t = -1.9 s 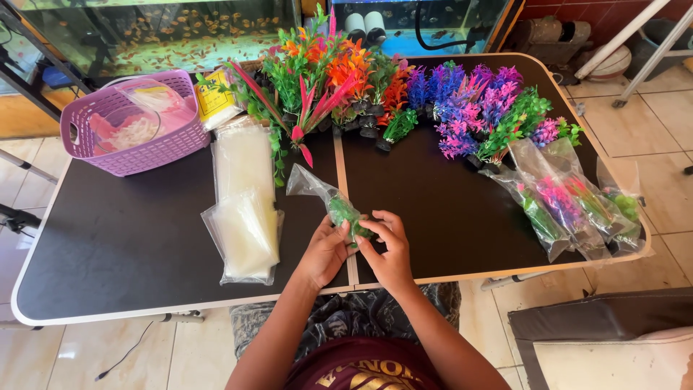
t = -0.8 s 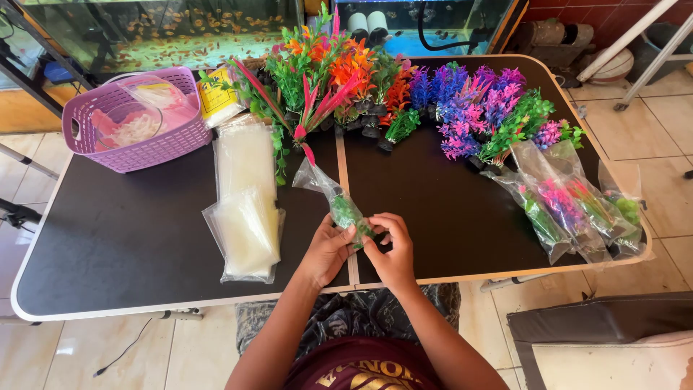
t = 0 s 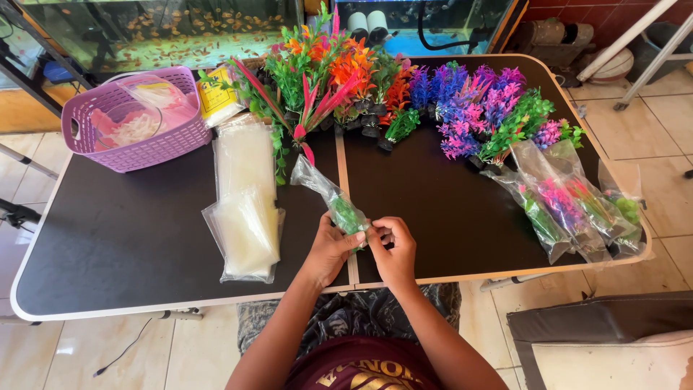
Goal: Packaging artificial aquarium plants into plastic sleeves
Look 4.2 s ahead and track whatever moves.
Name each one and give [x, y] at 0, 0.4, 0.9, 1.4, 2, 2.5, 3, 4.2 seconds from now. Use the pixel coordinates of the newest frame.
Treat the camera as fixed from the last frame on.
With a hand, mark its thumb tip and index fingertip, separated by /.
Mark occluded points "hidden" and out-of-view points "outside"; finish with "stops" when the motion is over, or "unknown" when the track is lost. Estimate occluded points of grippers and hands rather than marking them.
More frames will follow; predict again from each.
small green artificial plant: [348, 217] [345, 215] [341, 224] [346, 221] [343, 218] [331, 209] [329, 211] [328, 219]
clear plastic sleeve: [331, 197] [330, 197] [324, 209] [327, 203] [329, 207] [330, 208] [333, 215] [335, 221]
left hand: [365, 235]/[345, 209] [333, 209]/[340, 210] [349, 221]/[345, 212] [334, 210]/[332, 207] [322, 206]/[331, 199] [333, 210]/[337, 203] [343, 215]/[335, 204] [320, 207]/[324, 205]
right hand: [369, 230]/[374, 226] [370, 231]/[372, 231] [370, 242]/[364, 225] [380, 230]/[372, 223] [370, 245]/[366, 240] [345, 258]/[349, 231] [350, 249]/[353, 248] [350, 253]/[348, 236]

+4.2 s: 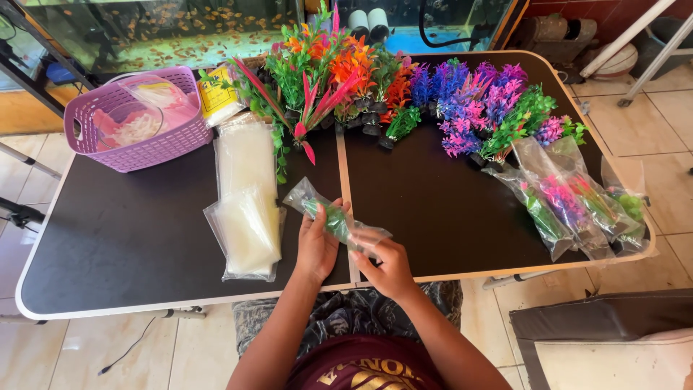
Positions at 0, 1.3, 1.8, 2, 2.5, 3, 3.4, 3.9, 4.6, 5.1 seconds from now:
small green artificial plant: [328, 218] [328, 205] [322, 209] [324, 208] [331, 208] [338, 211] stops
clear plastic sleeve: [336, 220] [338, 214] [337, 213] [341, 213] [354, 210] [361, 214] [368, 219] [369, 214] [363, 208] [362, 209]
left hand: [321, 205]/[324, 204] [342, 211]/[338, 199] [311, 206]/[313, 191] [310, 205]/[313, 192] [305, 204]/[315, 197] [316, 205]/[311, 214] [307, 204]/[310, 202] [310, 205]/[310, 209] [308, 202]/[308, 206] [304, 205]/[306, 208]
right hand: [350, 252]/[348, 234] [340, 265]/[346, 225] [365, 238]/[358, 225] [377, 232]/[371, 224] [417, 225]/[404, 224] [429, 229]/[426, 223] [434, 227]/[434, 223] [433, 218]/[433, 216] [421, 192]/[416, 193] [425, 196]/[421, 195]

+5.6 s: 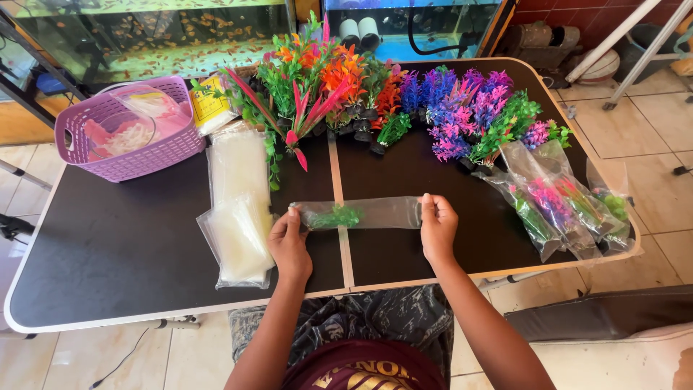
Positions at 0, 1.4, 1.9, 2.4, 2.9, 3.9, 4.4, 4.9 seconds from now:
small green artificial plant: [334, 218] [339, 219] [343, 221] [352, 225] stops
clear plastic sleeve: [356, 213] [361, 213] [363, 216] [366, 217] [371, 216] [368, 217] stops
left hand: [294, 211]/[299, 212] [294, 211]/[297, 211] [298, 211]/[299, 211] [323, 221]/[318, 210] [358, 234]/[356, 212] [345, 227]/[337, 209] [341, 224]/[335, 209] [335, 222]/[329, 210]
right hand: [428, 197]/[420, 199] [429, 197]/[425, 198] [429, 197]/[425, 199] [422, 198]/[424, 193] [351, 253]/[351, 210] [375, 215]/[375, 196] [376, 214]/[379, 194] [388, 209]/[397, 189]

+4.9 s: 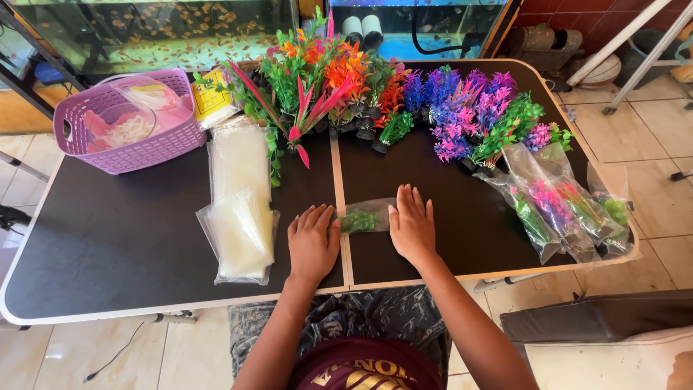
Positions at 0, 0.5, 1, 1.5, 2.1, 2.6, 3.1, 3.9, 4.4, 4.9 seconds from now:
small green artificial plant: [357, 222] [358, 226] [349, 213] [357, 213] [354, 213] [473, 188] [568, 192] [566, 200] stops
clear plastic sleeve: [368, 217] [372, 216] [363, 194] [367, 193] [347, 185] [466, 160] [558, 173] [557, 184] stops
left hand: [338, 221]/[332, 208] [344, 230]/[335, 211] [336, 222]/[325, 207] [354, 239]/[342, 210] [334, 228]/[344, 210] [341, 232]/[345, 212] [347, 234]/[350, 214] stops
right hand: [391, 209]/[400, 188] [408, 202]/[416, 182] [365, 221]/[364, 213] [366, 217]/[369, 200] [345, 241]/[360, 201] [472, 214]/[494, 179] [561, 200]/[593, 172] [395, 225]/[397, 204] [355, 248]/[357, 226] [358, 242]/[363, 227]

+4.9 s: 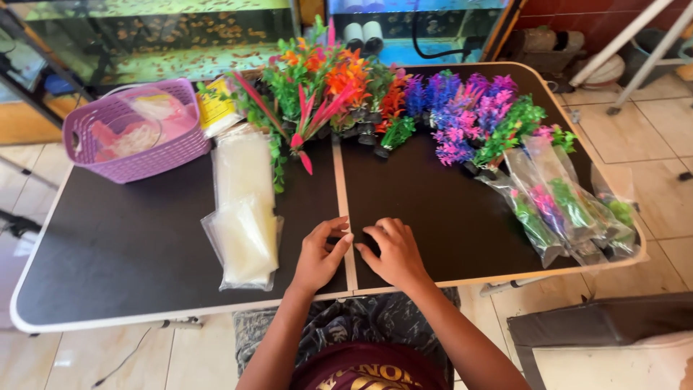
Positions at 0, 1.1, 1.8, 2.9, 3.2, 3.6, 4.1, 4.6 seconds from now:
clear plastic sleeve: hidden hidden hidden [322, 232] [342, 220] [343, 220] [339, 214] [340, 212]
left hand: [350, 237]/[347, 218] [354, 242]/[351, 226] [257, 274]/[256, 265] [312, 255]/[308, 255] [336, 231]/[329, 233] [349, 227]/[340, 219] [357, 235]/[350, 216] [378, 264]/[364, 245]
right hand: [360, 247]/[364, 232] [358, 247]/[364, 227] [360, 244]/[364, 227] [353, 261]/[354, 229] [375, 247]/[359, 240] [367, 242]/[374, 247] [363, 243]/[385, 260] [369, 235]/[385, 252]

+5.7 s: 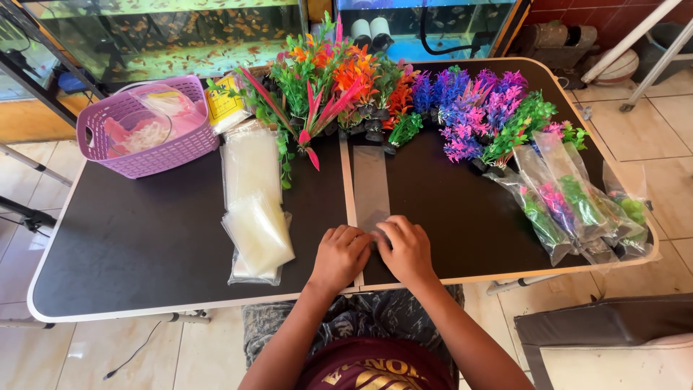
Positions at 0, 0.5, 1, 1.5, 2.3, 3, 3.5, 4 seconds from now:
clear plastic sleeve: [371, 197] [363, 198] [370, 197] [334, 209] [339, 209] [332, 215] stops
left hand: [369, 239]/[369, 240] [363, 242]/[369, 242] [352, 237]/[357, 236] [372, 245]/[372, 247] [351, 224]/[354, 230] [327, 218]/[292, 204] [328, 219]/[320, 202] [315, 210]/[315, 217]
right hand: [378, 234]/[378, 227] [382, 230]/[387, 223] [373, 242]/[371, 247] [372, 237]/[367, 229] [367, 239]/[366, 226] [375, 241]/[364, 234] stops

